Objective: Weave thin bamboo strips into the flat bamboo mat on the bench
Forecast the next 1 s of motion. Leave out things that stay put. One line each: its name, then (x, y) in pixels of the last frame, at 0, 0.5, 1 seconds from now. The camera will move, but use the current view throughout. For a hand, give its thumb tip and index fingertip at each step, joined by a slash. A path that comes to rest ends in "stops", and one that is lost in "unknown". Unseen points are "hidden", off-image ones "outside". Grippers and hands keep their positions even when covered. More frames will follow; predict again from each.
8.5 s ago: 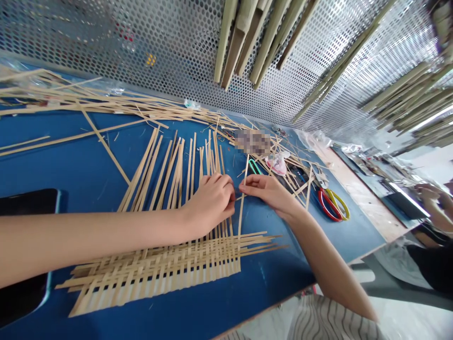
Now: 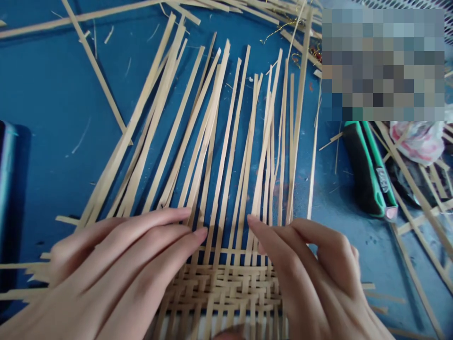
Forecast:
thin bamboo strip: (221, 250) (230, 242) (223, 232)

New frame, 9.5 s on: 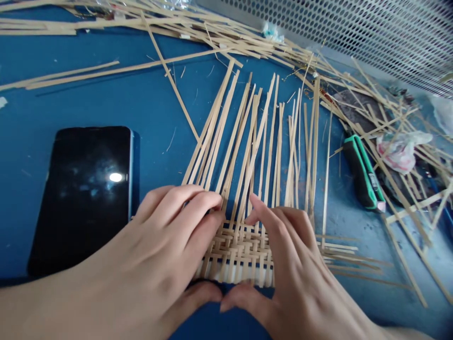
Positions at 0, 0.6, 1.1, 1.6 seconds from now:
thin bamboo strip: (239, 225) (238, 225) (236, 226) (247, 229)
left hand: (216, 275)/(221, 223) (210, 255)/(225, 223) (214, 253)/(226, 225) (235, 286)/(246, 239)
right hand: (228, 284)/(255, 204) (230, 262)/(246, 209) (231, 255)/(243, 210) (282, 276)/(292, 204)

